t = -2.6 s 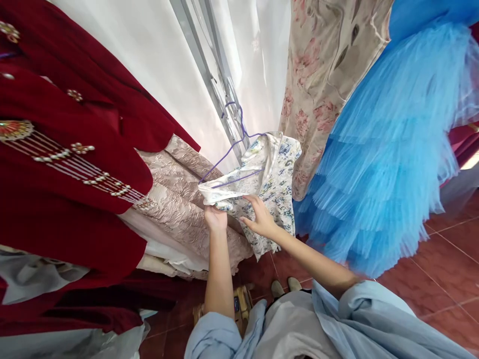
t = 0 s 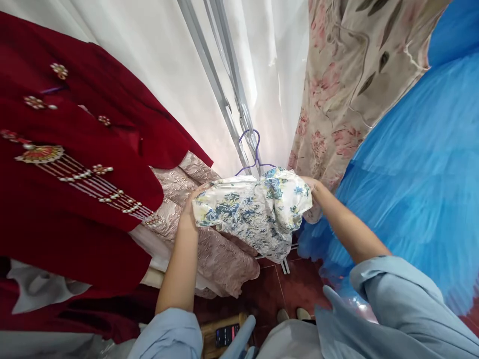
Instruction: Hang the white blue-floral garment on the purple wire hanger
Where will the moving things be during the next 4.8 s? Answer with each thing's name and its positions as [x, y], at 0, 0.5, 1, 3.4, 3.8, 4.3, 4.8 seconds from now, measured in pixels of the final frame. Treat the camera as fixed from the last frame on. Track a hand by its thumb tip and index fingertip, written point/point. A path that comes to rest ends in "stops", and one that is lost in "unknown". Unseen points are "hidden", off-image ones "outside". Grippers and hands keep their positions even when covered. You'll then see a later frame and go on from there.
white blue-floral garment: hidden hidden [294, 209] [259, 217] [265, 216] [262, 217] [255, 224]

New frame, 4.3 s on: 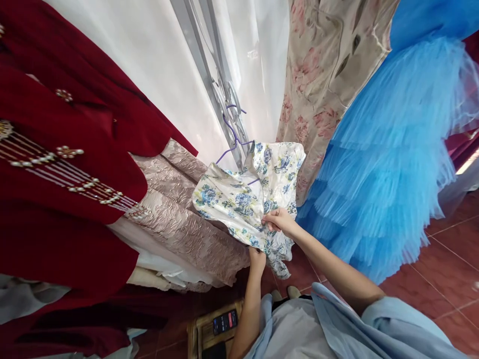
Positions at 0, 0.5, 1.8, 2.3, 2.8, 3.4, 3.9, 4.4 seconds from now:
white blue-floral garment: [253, 201] [249, 201] [259, 202] [261, 209] [248, 200] [288, 237] [266, 226] [239, 197]
right hand: [261, 215]/[264, 223] [235, 146]/[237, 160] [232, 148]/[239, 161] [246, 185]/[251, 193] [249, 224]/[249, 217] [288, 204]/[290, 208] [259, 154]/[266, 161] [272, 151]/[277, 159]

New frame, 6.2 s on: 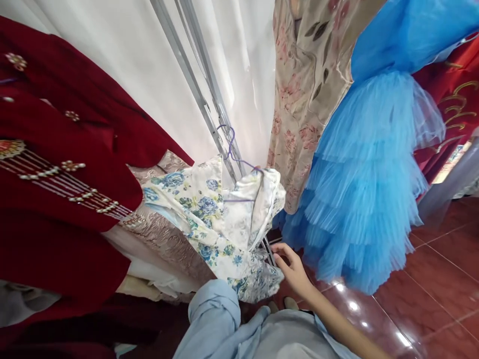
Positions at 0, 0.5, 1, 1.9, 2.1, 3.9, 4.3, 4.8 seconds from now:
white blue-floral garment: hidden [232, 209] [243, 206] [242, 206] [241, 204] [246, 208] [264, 247] [276, 246]
right hand: [273, 254]/[270, 250] [245, 247]/[246, 248] [255, 247]/[255, 249] [254, 249]/[260, 259] [252, 249]/[259, 258] [240, 231]/[243, 223] [261, 225]/[265, 232] [309, 205]/[311, 205]

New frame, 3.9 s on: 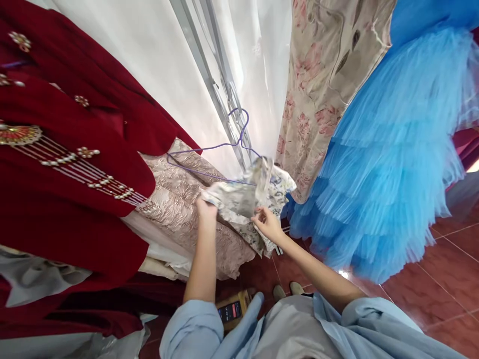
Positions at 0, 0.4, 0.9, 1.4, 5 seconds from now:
white blue-floral garment: [256, 196] [277, 235] [289, 235] [282, 211] [256, 206]
left hand: [214, 186]/[217, 189] [274, 220]/[277, 218] [239, 223]/[238, 226] [235, 165]/[232, 168] unknown
right hand: [251, 220]/[253, 212] [273, 213]/[277, 220] [326, 193]/[328, 193] [328, 176]/[326, 178] [270, 234]/[271, 237]

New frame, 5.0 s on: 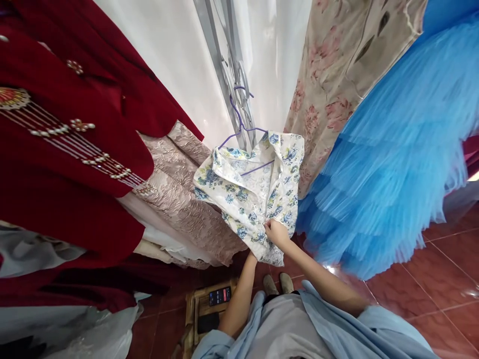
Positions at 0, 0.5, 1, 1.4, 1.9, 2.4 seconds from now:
white blue-floral garment: [254, 197] [253, 196] [256, 197] [264, 188] [252, 181] [274, 178]
right hand: [266, 226]/[267, 229] [254, 170]/[255, 179] [250, 140]/[252, 153] [252, 146]/[252, 154] [263, 211]/[265, 218] [247, 215]/[243, 201]

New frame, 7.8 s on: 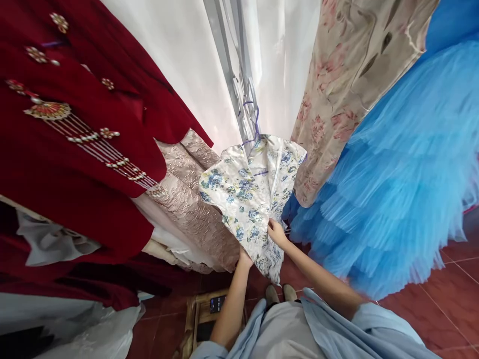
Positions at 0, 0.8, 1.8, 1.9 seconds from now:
left hand: [256, 232]/[261, 232] [275, 248]/[274, 251] [252, 152]/[253, 155] [253, 151]/[252, 154]
right hand: [266, 225]/[268, 227] [254, 175]/[260, 184] [254, 153]/[259, 163] [253, 153]/[259, 163]

